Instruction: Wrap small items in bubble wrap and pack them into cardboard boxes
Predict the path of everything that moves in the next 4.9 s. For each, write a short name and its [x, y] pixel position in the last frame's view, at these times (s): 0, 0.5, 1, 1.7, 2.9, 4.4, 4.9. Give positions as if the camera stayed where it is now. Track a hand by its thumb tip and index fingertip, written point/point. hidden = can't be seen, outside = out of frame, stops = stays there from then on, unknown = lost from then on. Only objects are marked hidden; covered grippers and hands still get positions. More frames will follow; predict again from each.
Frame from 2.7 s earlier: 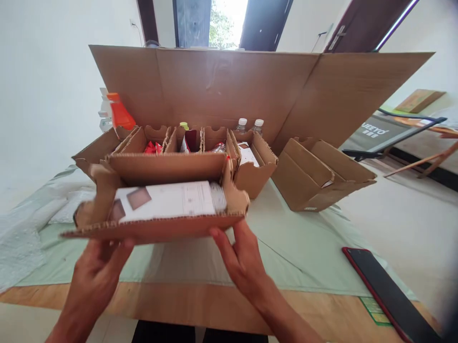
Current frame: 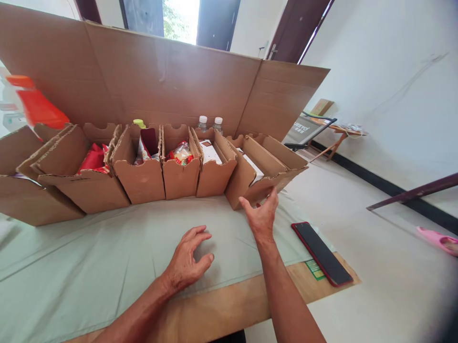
cardboard bin with white carton: [258, 175] [256, 173] [255, 171] [223, 176] stops
cardboard bin with white carton: [214, 163] [214, 163] [214, 163] [214, 163] [270, 255] [157, 198] [157, 198]
left hand: [209, 257]/[213, 238] [208, 257]/[212, 238] [207, 257]/[212, 239] [208, 260]/[212, 239] [211, 256]/[209, 221] outside outside
right hand: [241, 199]/[272, 187] [233, 205]/[251, 189] [259, 194]/[273, 180] [236, 193]/[239, 185] [281, 304]/[287, 283] unknown

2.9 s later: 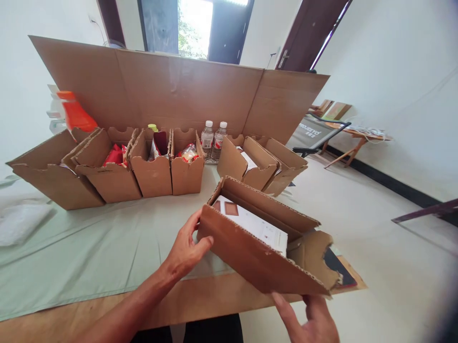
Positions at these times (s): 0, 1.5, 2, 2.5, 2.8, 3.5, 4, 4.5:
cardboard bin with white carton: [261, 240] [166, 187] stops
narrow bubble wrap strip: hidden outside outside outside [118, 257] [165, 246] [162, 246] [147, 248]
left hand: [209, 239]/[209, 211] outside outside [68, 262]/[79, 261] [162, 259]/[169, 251] [166, 259]/[164, 250] [104, 241]/[103, 238] [124, 251]/[136, 242]

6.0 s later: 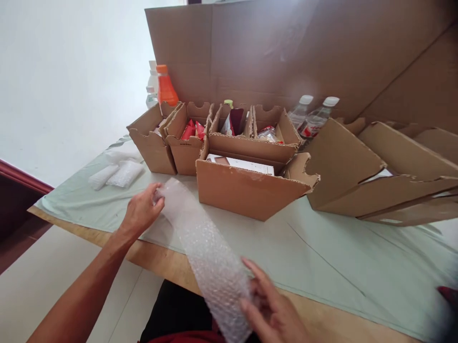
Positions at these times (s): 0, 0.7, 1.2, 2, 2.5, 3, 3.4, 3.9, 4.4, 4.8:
narrow bubble wrap strip: [206, 255] [182, 223] [181, 217] [179, 220] [181, 221] [181, 222] [180, 225] [177, 219] [179, 232] [184, 229]
left hand: [162, 196]/[163, 185] [170, 256]/[176, 231] [171, 229]/[168, 206] [170, 254]/[178, 247] [171, 255]/[179, 249] [170, 257]/[178, 246] [166, 248]/[169, 235] [165, 237]/[167, 224] [168, 240]/[169, 226] [165, 263]/[173, 253]
right hand: [245, 290]/[239, 259] [208, 237]/[199, 230] [207, 246]/[190, 232] unknown

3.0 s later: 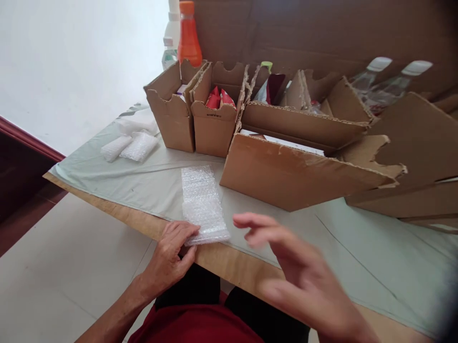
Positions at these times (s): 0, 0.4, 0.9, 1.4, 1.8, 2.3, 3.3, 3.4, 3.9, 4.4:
narrow bubble wrap strip: [204, 207] [205, 213] [204, 208] [208, 221] [211, 216] [215, 252] [392, 170] [374, 180] [352, 176] hidden
left hand: [192, 241]/[201, 231] [187, 232]/[191, 218] [186, 220]/[187, 207] [189, 223]/[190, 209] [190, 248]/[194, 237] [220, 264]/[226, 252] [258, 220]/[259, 214] [257, 222]/[258, 217] [252, 225]/[258, 221] [255, 223]/[257, 220]
right hand: [236, 268]/[232, 231] [216, 232]/[208, 212] [216, 232]/[203, 224] [219, 230]/[212, 220] [218, 230]/[210, 219] [236, 266]/[239, 241] outside/[444, 125] [438, 131]/[404, 142] [355, 152]/[338, 155] [339, 162]/[321, 164]

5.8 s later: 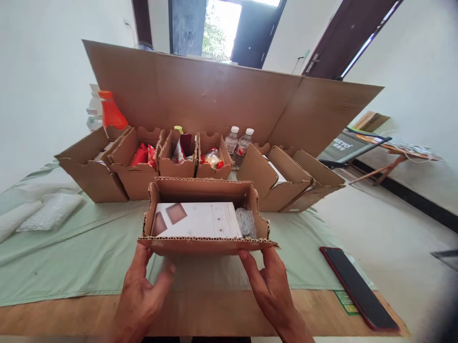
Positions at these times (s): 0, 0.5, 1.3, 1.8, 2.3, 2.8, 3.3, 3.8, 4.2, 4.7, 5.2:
cardboard bin with white carton: [204, 219] [259, 232] [265, 218] [253, 194] [246, 178] [249, 171] stops
cardboard bin with rice cracker packet: [213, 157] [213, 157] [213, 157] [213, 157] [213, 157] [212, 166] [231, 228] [256, 259] [195, 196] [195, 194] [196, 190]
left hand: [171, 257]/[161, 230] [219, 223]/[214, 201] [236, 268]/[236, 226] [231, 260]/[231, 224] [230, 262]/[237, 235] [232, 257]/[238, 240] [165, 244]/[163, 228] [196, 265]/[189, 234] [163, 221]/[153, 201] [165, 222]/[159, 212] [167, 224]/[159, 212]
right hand: [244, 245]/[242, 227] [281, 296]/[296, 276] [264, 259]/[269, 258] [253, 226]/[262, 227] [242, 208]/[240, 216] [217, 178]/[216, 163] [267, 284]/[248, 271] [271, 311]/[274, 294] [221, 225]/[223, 218] [220, 226]/[219, 223] [220, 225]/[220, 222]

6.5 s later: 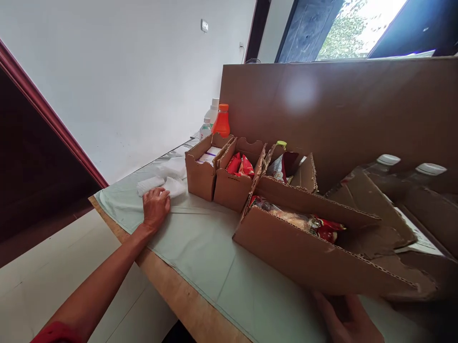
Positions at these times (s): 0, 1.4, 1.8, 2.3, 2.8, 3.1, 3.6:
wide bubble wrap sheet: [170, 190] outside outside outside outside outside outside
left hand: [171, 198]/[173, 197] [240, 325]/[260, 312] outside [251, 321]/[237, 290] [234, 319]/[237, 301] [195, 328]/[212, 315] outside

